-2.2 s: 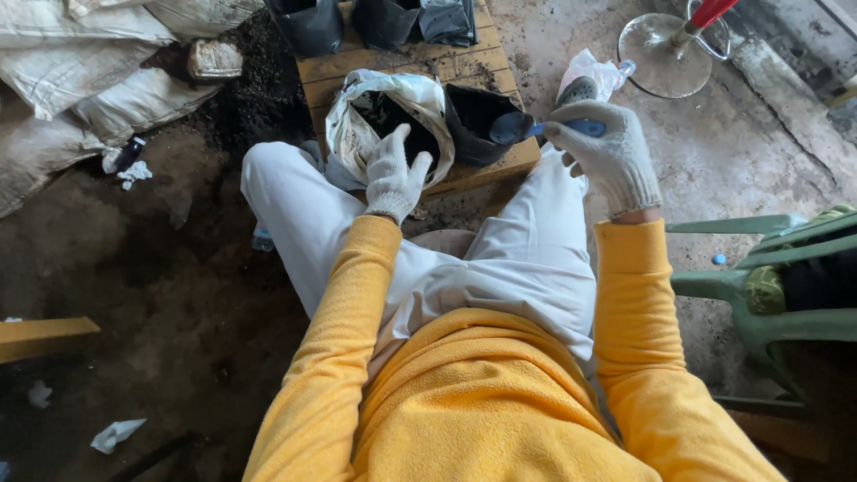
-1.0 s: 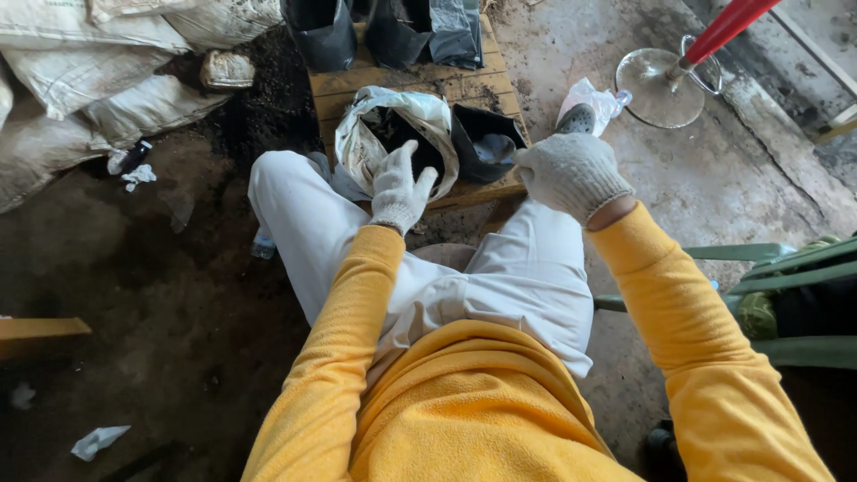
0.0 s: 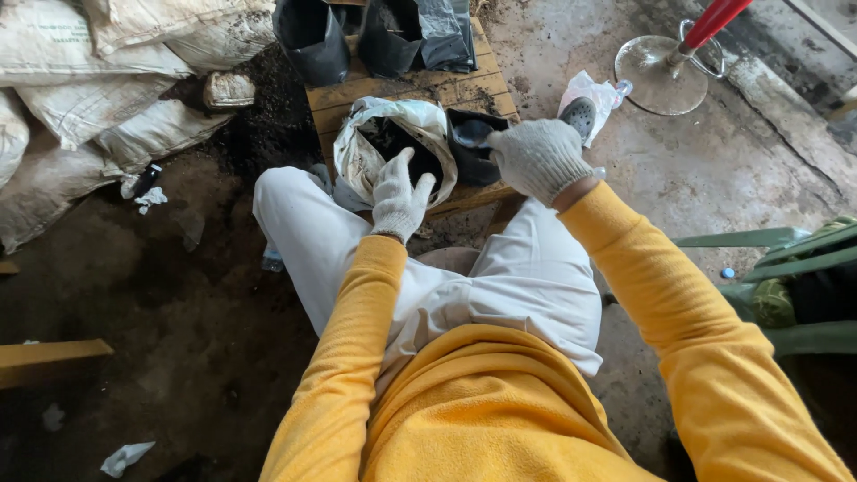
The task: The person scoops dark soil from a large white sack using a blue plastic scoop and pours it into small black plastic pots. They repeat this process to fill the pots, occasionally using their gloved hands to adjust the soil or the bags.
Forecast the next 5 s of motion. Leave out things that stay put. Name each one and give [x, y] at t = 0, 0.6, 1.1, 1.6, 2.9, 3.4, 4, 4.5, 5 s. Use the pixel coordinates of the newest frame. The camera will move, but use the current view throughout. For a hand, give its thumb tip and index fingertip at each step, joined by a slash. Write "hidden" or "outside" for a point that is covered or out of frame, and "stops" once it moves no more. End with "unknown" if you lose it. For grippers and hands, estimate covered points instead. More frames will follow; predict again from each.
blue plastic scoop: [485, 139] [503, 107] [502, 162] [519, 143] [523, 147] [448, 182] [453, 181] [445, 183] [441, 183]
left hand: [431, 176]/[411, 149] [429, 179]/[411, 151] [432, 176]/[412, 150] [432, 176]/[412, 148] [405, 152]/[392, 137] [370, 151]/[371, 144] [380, 150]/[376, 145] [384, 148]/[379, 144] [381, 143]/[365, 144]
right hand: [495, 148]/[503, 154] [529, 129]/[524, 119] [520, 187]/[512, 155] [571, 147]/[571, 129] [541, 136]/[531, 133] [449, 196]/[439, 189] [450, 196]/[439, 189] [442, 195]/[432, 190] [445, 186]/[435, 190]

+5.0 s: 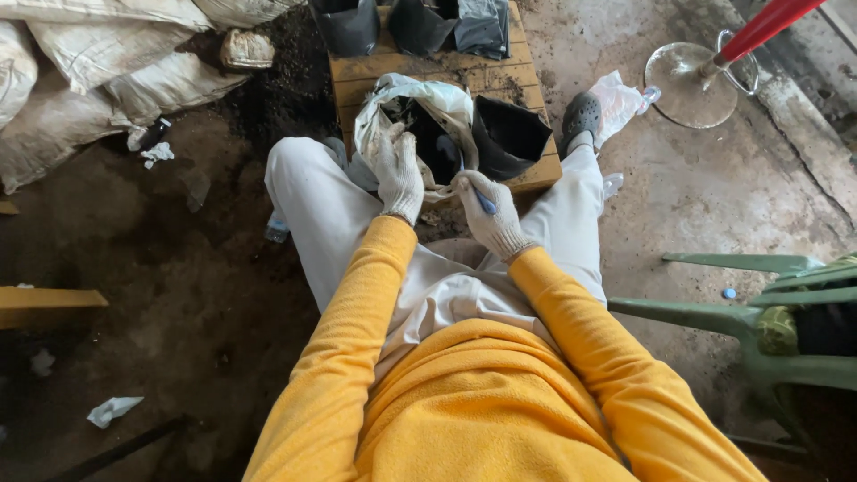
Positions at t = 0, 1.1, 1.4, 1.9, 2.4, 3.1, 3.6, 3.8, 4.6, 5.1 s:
blue plastic scoop: [463, 171] [467, 163] [461, 172] [477, 160] [545, 141] [540, 158] [542, 152] [545, 142] [588, 78] [570, 92]
left hand: [406, 123]/[388, 122] [402, 123]/[384, 121] [404, 130]/[400, 124] [405, 131]/[403, 121] [438, 116]/[434, 103] [467, 132]/[457, 112] [474, 136]/[460, 114] [469, 136]/[461, 113] [457, 139]/[449, 115] [454, 140]/[450, 114]
right hand: [467, 176]/[455, 178] [466, 168]/[454, 163] [470, 167]/[450, 171] [509, 153]/[484, 158] [586, 136]/[558, 129] [546, 157]/[538, 137] [613, 137]/[589, 140] [567, 134]/[551, 139] [627, 123]/[628, 150] [609, 135]/[599, 155]

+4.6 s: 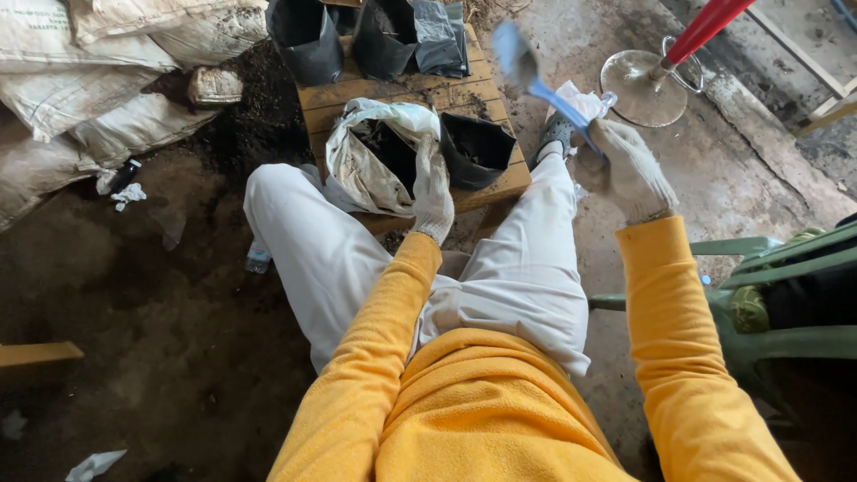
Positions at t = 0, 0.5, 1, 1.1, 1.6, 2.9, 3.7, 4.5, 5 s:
blue plastic scoop: [542, 90] [528, 103] [548, 91] [499, 156] [487, 149] [530, 123] [525, 134] [497, 152] [524, 95]
right hand: [583, 128]/[587, 153] [569, 141]/[562, 160] [575, 136]/[563, 158] [540, 160]/[543, 184] [524, 155]/[528, 182] [572, 157]/[563, 178] [575, 152]/[570, 172] [544, 156]/[544, 177] [554, 140]/[548, 166]

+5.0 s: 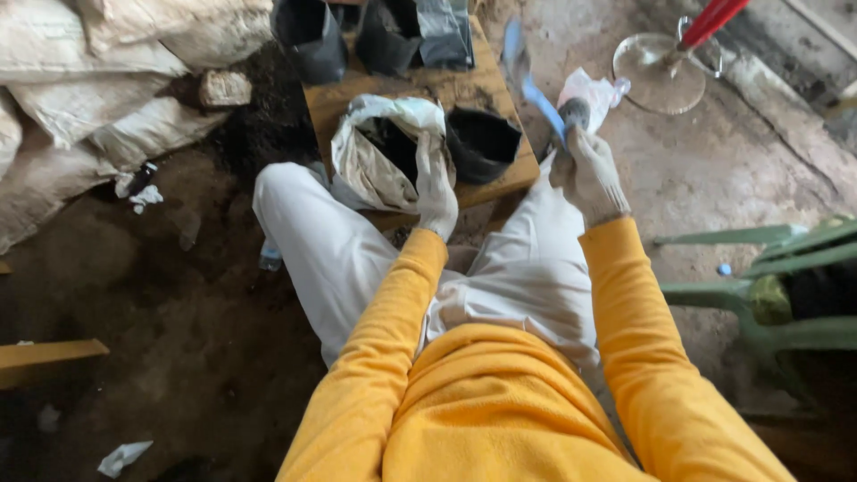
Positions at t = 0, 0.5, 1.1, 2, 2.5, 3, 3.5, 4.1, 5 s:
blue plastic scoop: [530, 90] [498, 145] [553, 92] [525, 160] [513, 155] [524, 105] [504, 136] [492, 140] [422, 157]
left hand: [428, 155]/[425, 132] [433, 151]/[423, 132] [432, 149]/[412, 128] [431, 151]/[411, 129] [429, 151]/[409, 130] [433, 150]/[412, 130] [430, 150]/[408, 129] [383, 149]/[362, 132] [355, 162]/[344, 151]
right hand: [562, 135]/[557, 162] [548, 152]/[551, 175] [593, 132]/[580, 160] [579, 156]/[579, 177] [567, 161]/[570, 189] [567, 141]/[564, 169] [549, 136]/[550, 170] [537, 145]/[538, 174] [430, 180]/[438, 164]

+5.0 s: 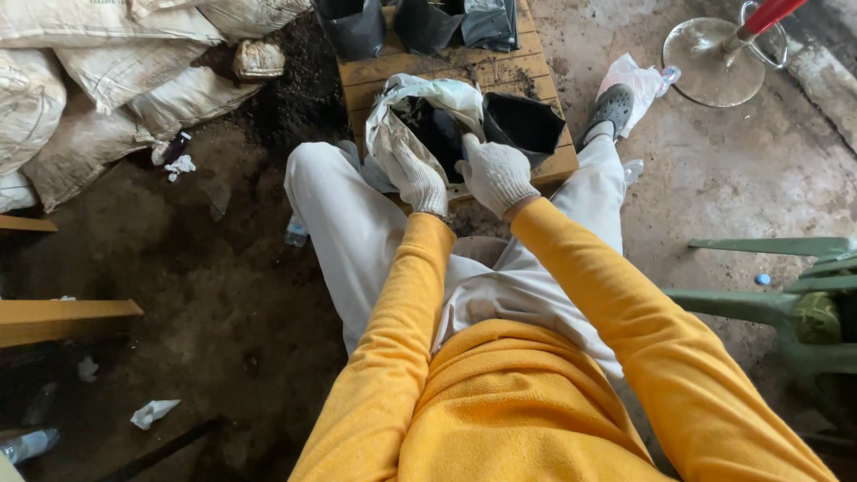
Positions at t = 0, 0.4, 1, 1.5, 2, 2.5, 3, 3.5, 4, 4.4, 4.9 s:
blue plastic scoop: [455, 139] [454, 144] [461, 156] [438, 136] [449, 144] [462, 166] [468, 170] [464, 131] [448, 179] [468, 148] [470, 144]
left hand: [386, 140]/[375, 129] [389, 144]/[377, 131] [388, 129]/[374, 126] [393, 144]/[379, 131] [385, 146]/[377, 129] [397, 139]/[384, 129] [393, 127]/[384, 127] [371, 154]/[381, 131] [345, 153]/[355, 123] [415, 121]/[413, 109] [432, 185]/[417, 182]
right hand: [462, 164]/[471, 147] [453, 164]/[471, 159] [466, 174]/[481, 166] [454, 144]/[443, 112] [444, 139]/[467, 144] [469, 172]/[465, 149] [460, 178]/[465, 169] [486, 166]/[476, 123] [474, 209]/[460, 165] [491, 190]/[482, 143] [490, 177]/[485, 138]

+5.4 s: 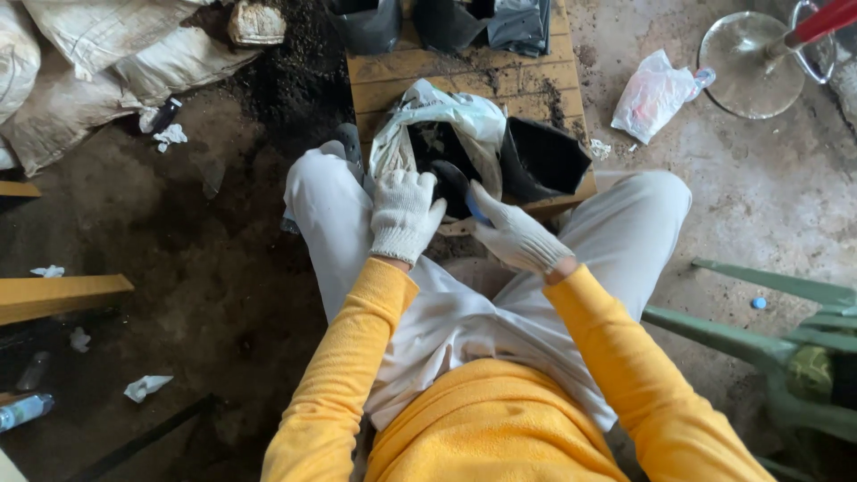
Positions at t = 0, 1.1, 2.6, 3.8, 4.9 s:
blue plastic scoop: [466, 198] [564, 164] [573, 175] [568, 157] [544, 157]
open white soil sack: [437, 153] [456, 126] [417, 134] [416, 152] [416, 153]
left hand: [444, 203]/[431, 185] [461, 146]/[458, 134] [476, 145]/[473, 127] [489, 156]/[476, 115] [494, 158]/[474, 111]
right hand: [476, 224]/[472, 182] [628, 173]/[609, 171] [623, 182]/[604, 183] [621, 157]/[603, 155] [607, 154]/[586, 154]

